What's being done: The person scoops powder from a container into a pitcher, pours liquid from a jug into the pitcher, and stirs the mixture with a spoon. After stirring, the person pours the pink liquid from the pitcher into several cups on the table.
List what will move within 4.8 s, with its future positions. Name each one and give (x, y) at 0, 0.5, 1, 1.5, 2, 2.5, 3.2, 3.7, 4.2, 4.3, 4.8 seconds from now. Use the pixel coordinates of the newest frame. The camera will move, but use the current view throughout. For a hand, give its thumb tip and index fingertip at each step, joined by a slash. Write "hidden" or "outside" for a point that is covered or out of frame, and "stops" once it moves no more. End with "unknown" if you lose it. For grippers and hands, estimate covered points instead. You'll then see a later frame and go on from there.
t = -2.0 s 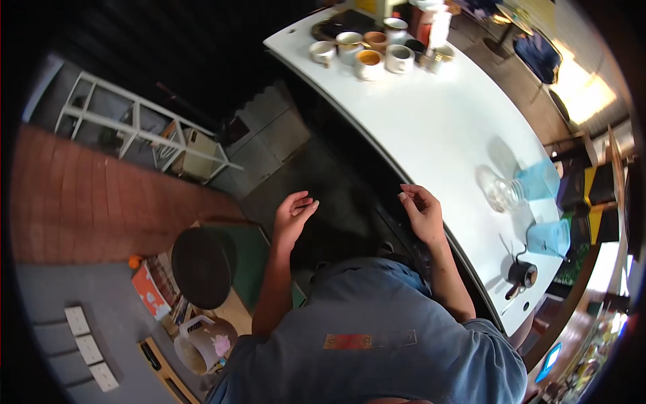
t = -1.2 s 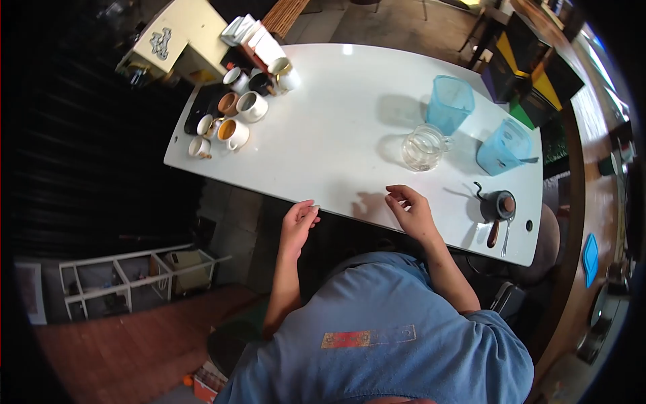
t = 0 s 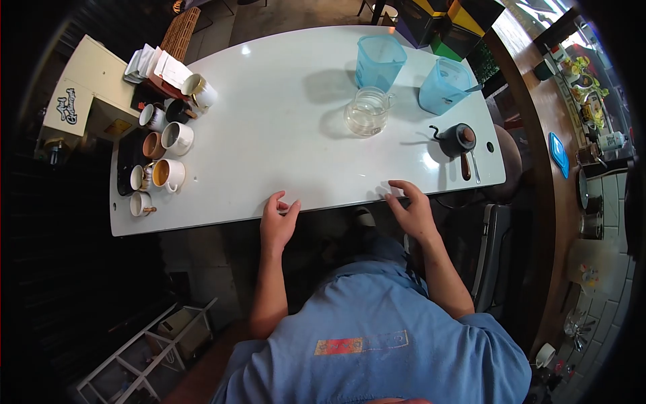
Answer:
clear glass pitcher: (367, 112) (367, 112) (365, 112) (370, 115) (373, 114) (375, 112) (380, 113) (388, 119) stops
left hand: (298, 201)/(283, 192) (360, 149)/(332, 126) (382, 125)/(343, 100) (384, 127)/(355, 101) (375, 131)/(348, 104) (392, 139)/(382, 130) (399, 121)/(406, 128) (385, 135)/(388, 149) stops
right hand: (389, 195)/(392, 182) (474, 144)/(474, 137) (494, 135)/(493, 130) (487, 133)/(485, 128) (485, 134)/(482, 129) (483, 128)/(482, 123) (484, 135)/(483, 130) (477, 98)/(480, 88) (470, 78)/(466, 78) (467, 77)/(464, 77) (480, 78)/(476, 79)

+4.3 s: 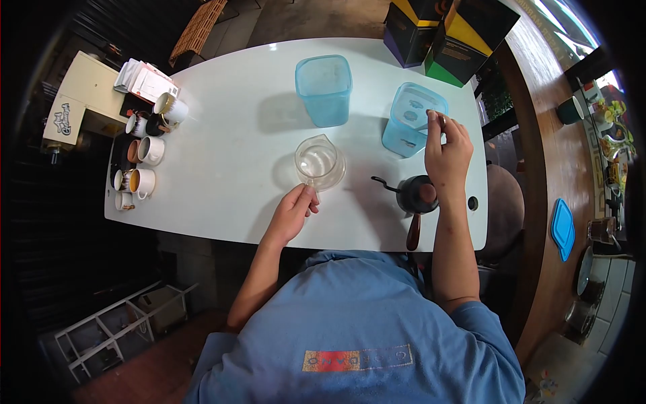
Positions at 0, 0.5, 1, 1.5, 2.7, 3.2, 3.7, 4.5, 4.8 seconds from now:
clear glass pitcher: (319, 163) (319, 162) (323, 161) (324, 166) (319, 165) (322, 164) (335, 145) (338, 149) (329, 152)
large metal spoon: (424, 126) (430, 128) (460, 129) (426, 125) (458, 117) (458, 121) (463, 121) (460, 124) (389, 153)
left hand: (310, 185)/(315, 200) (309, 184)/(313, 200) (306, 179)/(307, 198) (307, 182)/(307, 201) (302, 180)/(302, 199) (302, 180)/(302, 200) (312, 162)/(309, 180) (318, 162)/(315, 183) (312, 166)/(309, 189)
right hand: (433, 114)/(431, 114) (454, 116)/(452, 116) (499, 134)/(489, 129) (435, 111)/(435, 111) (511, 121)/(496, 119) (509, 131)/(493, 126) (510, 140)/(497, 133) (517, 145)/(500, 138) (438, 206)/(435, 188)

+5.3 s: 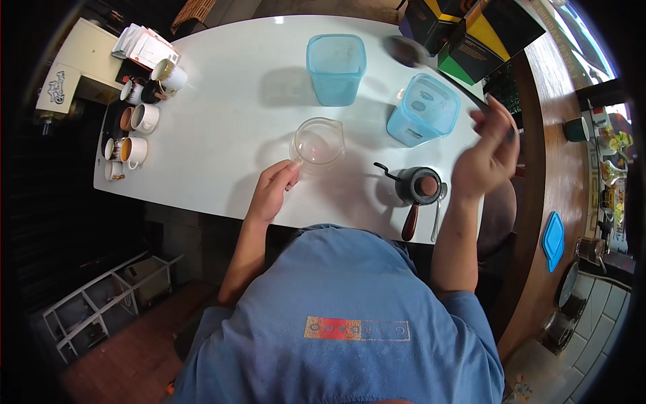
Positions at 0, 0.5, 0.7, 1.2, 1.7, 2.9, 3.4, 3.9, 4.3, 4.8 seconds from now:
clear glass pitcher: (318, 144) (279, 150) (272, 156) (272, 152) (276, 151) (282, 136) (282, 147) (279, 149) stops
large metal spoon: (451, 81) (341, 58) (340, 60) (343, 60) (343, 58) (349, 95) (345, 57) (345, 69) (340, 69) (339, 67)
left hand: (293, 161)/(289, 181) (259, 171)/(260, 192) (253, 177)/(256, 197) (253, 173)/(256, 193) (257, 172)/(258, 193) (262, 155)/(262, 178) (264, 166)/(264, 187) (262, 169)/(263, 189) (260, 166)/(263, 186) (257, 165)/(260, 185)
right hand: (500, 114)/(492, 97) (335, 36)/(342, 41) (330, 41)/(339, 47) (334, 37)/(343, 45) (333, 31)/(343, 41) (402, 83)/(385, 81) (352, 30)/(350, 29) (338, 44)/(347, 52) (332, 44)/(341, 54) (337, 34)/(344, 47)

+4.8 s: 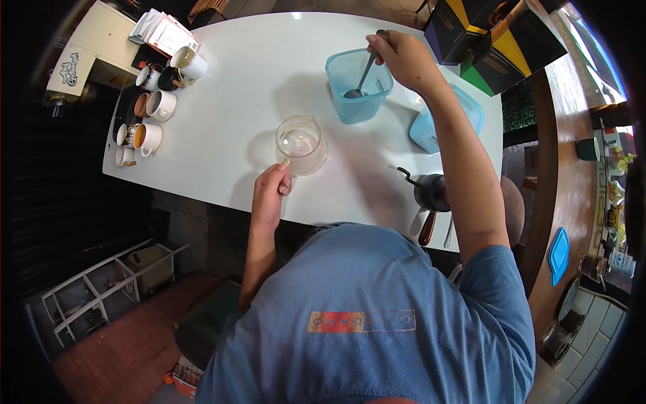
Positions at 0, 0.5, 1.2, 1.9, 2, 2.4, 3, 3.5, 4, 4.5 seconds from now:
clear glass pitcher: (301, 144) (302, 145) (313, 143) (310, 181) (308, 183) (313, 180) (349, 172) (362, 171) (376, 171) (379, 168)
large metal spoon: (366, 69) (393, 53) (388, 106) (369, 82) (369, 83) (386, 80) stops
black gooseneck kettle with wooden handle: (432, 193) (432, 193) (432, 193) (432, 193) (432, 193) (432, 193) (432, 193) (434, 188) (466, 188) (460, 178)
left hand: (281, 162)/(282, 182) (282, 162)/(282, 182) (292, 164)/(290, 184) (288, 201)/(285, 218) (286, 202)/(281, 219) (289, 196)/(282, 212) (322, 178)/(310, 195) (337, 175)/(324, 193) (355, 179)/(341, 199) (357, 181)/(349, 200)
right hand: (371, 36)/(376, 50) (429, 16)/(422, 31) (449, 145)/(442, 134) (382, 66)/(382, 63) (376, 68)/(378, 66) (386, 80)/(402, 65) (453, 222)/(446, 226) (435, 216)/(421, 223) (471, 228)/(454, 235) (464, 219)/(447, 227)

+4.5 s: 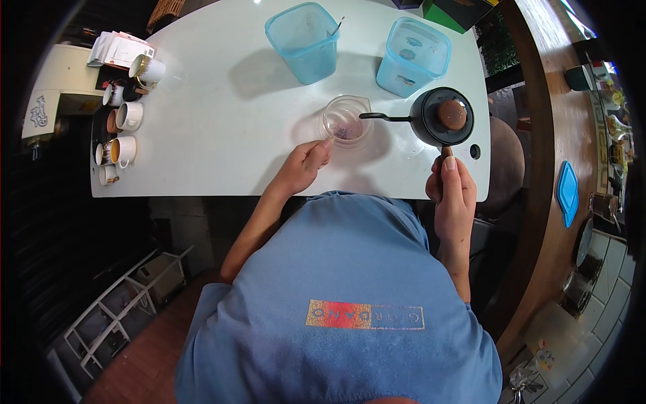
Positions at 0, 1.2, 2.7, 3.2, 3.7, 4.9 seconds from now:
clear glass pitcher: (347, 120) (360, 129) (345, 144) (347, 157) (344, 140) (333, 164)
black gooseneck kettle with wooden handle: (442, 117) (443, 124) (447, 133) (445, 128) (437, 130) (444, 126)
left hand: (325, 138)/(322, 161) (331, 142)/(317, 164) (320, 156)/(305, 177) (318, 163)/(303, 184) (318, 156)/(308, 177) (314, 174)/(307, 195)
right hand: (450, 156)/(433, 169) (452, 164)/(435, 176) (455, 177)/(437, 189) (452, 172)/(434, 185) (445, 176)/(429, 187) (449, 172)/(434, 185)

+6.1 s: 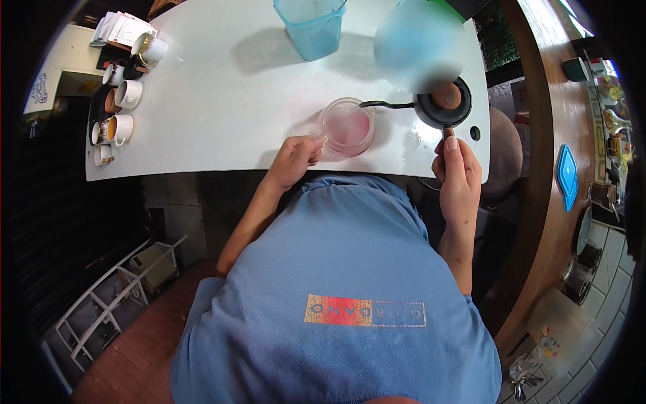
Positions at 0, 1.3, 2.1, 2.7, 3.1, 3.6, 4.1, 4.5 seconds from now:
clear glass pitcher: (346, 126) (349, 108) (346, 105) stops
black gooseneck kettle with wooden handle: (442, 102) (440, 108) (431, 108) (433, 103) stops
small metal spoon: hidden hidden (447, 127) (444, 139) (448, 139) (458, 99) (358, 99) (344, 88)
left hand: (317, 134)/(304, 158) (327, 117)/(316, 142) (325, 116)/(325, 133) (323, 119)/(324, 135) (325, 118)/(323, 137) (320, 128)/(321, 133) stops
right hand: (453, 136)/(437, 151) (452, 133)/(436, 143) (441, 127)/(418, 135) (443, 159)/(448, 165) (450, 159)/(455, 164) (479, 104)/(465, 95) (368, 95)/(369, 88) (359, 98)/(357, 88)

